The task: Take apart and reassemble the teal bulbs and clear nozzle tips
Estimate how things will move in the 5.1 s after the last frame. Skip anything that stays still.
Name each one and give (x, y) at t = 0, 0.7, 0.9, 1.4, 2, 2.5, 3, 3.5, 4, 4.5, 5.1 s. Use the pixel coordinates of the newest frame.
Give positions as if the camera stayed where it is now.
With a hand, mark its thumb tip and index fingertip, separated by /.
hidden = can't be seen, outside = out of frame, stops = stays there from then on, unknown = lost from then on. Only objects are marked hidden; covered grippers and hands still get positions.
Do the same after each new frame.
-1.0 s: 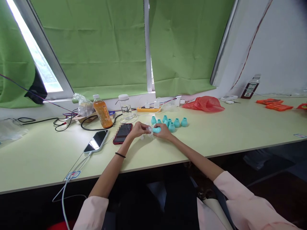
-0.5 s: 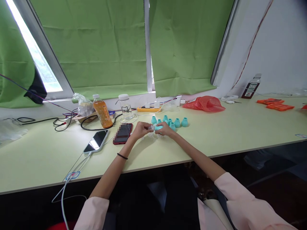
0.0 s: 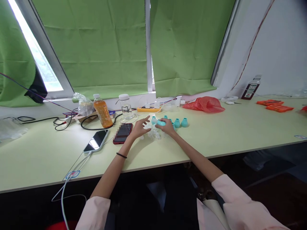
teal bulb: (161, 123) (160, 127) (160, 127) (160, 127) (160, 128) (159, 129) (159, 129) (158, 127) (158, 128) (176, 112) (195, 117)
clear nozzle tip: hidden (145, 136) (146, 130) (147, 126) (149, 128) (150, 129) (150, 129) (150, 126) (150, 126) (173, 106) (195, 110)
left hand: (151, 129)/(152, 118) (146, 139)/(143, 137) (148, 131)/(147, 131) (148, 125)/(148, 123) (149, 125)/(149, 126) (147, 130)/(149, 128) (148, 130)/(149, 127) (147, 124)/(149, 124) (148, 124)/(150, 126) (147, 124)/(149, 122) (145, 132)/(149, 128)
right hand: (156, 126)/(158, 124) (155, 127)/(155, 125) (155, 128)/(155, 126) (155, 128)/(154, 127) (153, 129)/(154, 127) (153, 132)/(153, 132) (153, 131)/(153, 132) (152, 130)/(152, 130) (151, 131)/(153, 130) (173, 109)/(173, 107) (192, 114)/(195, 114)

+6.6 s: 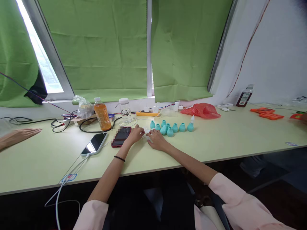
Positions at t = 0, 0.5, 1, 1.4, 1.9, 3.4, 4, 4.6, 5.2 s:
left hand: (143, 134)/(145, 134) (146, 133)/(148, 131) (148, 132)/(148, 130) (148, 131)/(149, 129) (149, 130)/(150, 130) (150, 129)/(151, 129) (147, 126)/(148, 124) (145, 126)/(145, 125) (145, 129)/(144, 125)
right hand: (148, 141)/(146, 137) (151, 134)/(148, 131) (152, 130)/(151, 129) (152, 130)/(150, 130) (152, 130)/(150, 130) (157, 127)/(157, 122) (167, 130)/(167, 126) (168, 134)/(169, 128) (167, 122)/(173, 120)

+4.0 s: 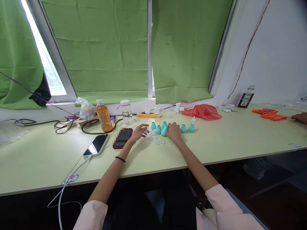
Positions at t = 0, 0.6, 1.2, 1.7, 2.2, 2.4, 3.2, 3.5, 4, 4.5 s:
teal bulb: (164, 132) (164, 132) (165, 129) (159, 128) (157, 133) (157, 133) (156, 135) (158, 135) (159, 133) (159, 131)
left hand: (148, 127)/(149, 125) (146, 127)/(146, 126) (146, 130)/(145, 126) (148, 131)/(148, 127) (149, 132)/(149, 128) (150, 134)/(152, 131) (150, 137)/(152, 132) (152, 138)/(153, 132) (154, 136)/(155, 131) (146, 132)/(143, 129)
right hand: (168, 131)/(168, 127) (169, 135)/(170, 129) (168, 123)/(173, 121) (158, 132)/(157, 126) (157, 136)/(155, 132) (157, 136)/(156, 132) (156, 138)/(155, 135) (157, 139)/(156, 137) (157, 138)/(156, 136) (155, 132)/(158, 130)

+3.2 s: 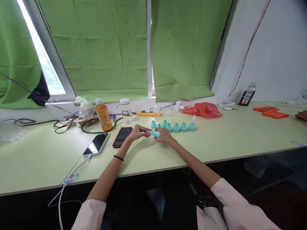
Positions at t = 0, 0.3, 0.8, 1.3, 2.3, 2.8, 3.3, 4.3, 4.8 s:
teal bulb: (156, 134) (158, 134) (159, 132) (159, 130) (159, 131) (159, 133) (158, 134) (184, 122) (190, 132)
clear nozzle tip: hidden hidden hidden hidden (151, 131) (151, 132) (151, 134) (181, 116) (190, 121)
left hand: (150, 136)/(152, 131) (151, 137)/(153, 131) (154, 135)/(155, 130) (145, 131)/(143, 128) (151, 132)/(151, 128) (151, 134)/(153, 130) (151, 138)/(153, 133) (156, 141)/(157, 135) (155, 144)/(158, 138)
right hand: (156, 137)/(155, 134) (157, 137)/(156, 136) (157, 137)/(157, 135) (155, 131)/(158, 129) (159, 133)/(157, 130) (158, 135)/(155, 130) (157, 137)/(154, 134) (180, 124)/(182, 121) (189, 128)/(192, 123)

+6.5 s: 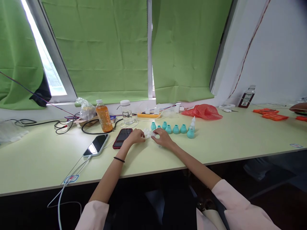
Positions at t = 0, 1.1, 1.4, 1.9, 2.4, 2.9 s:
left hand: (144, 140)/(145, 139) (149, 136)/(151, 134) (149, 136)/(150, 135) (149, 138)/(151, 135) (152, 134)/(152, 135) (153, 131)/(153, 134)

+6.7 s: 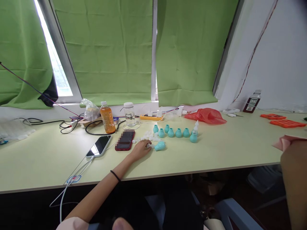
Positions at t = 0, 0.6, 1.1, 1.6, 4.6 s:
teal bulb: (160, 146) (160, 146) (158, 146) (158, 144) (152, 141)
clear nozzle collar: (152, 146) (152, 147) (149, 143) (151, 143) (155, 138)

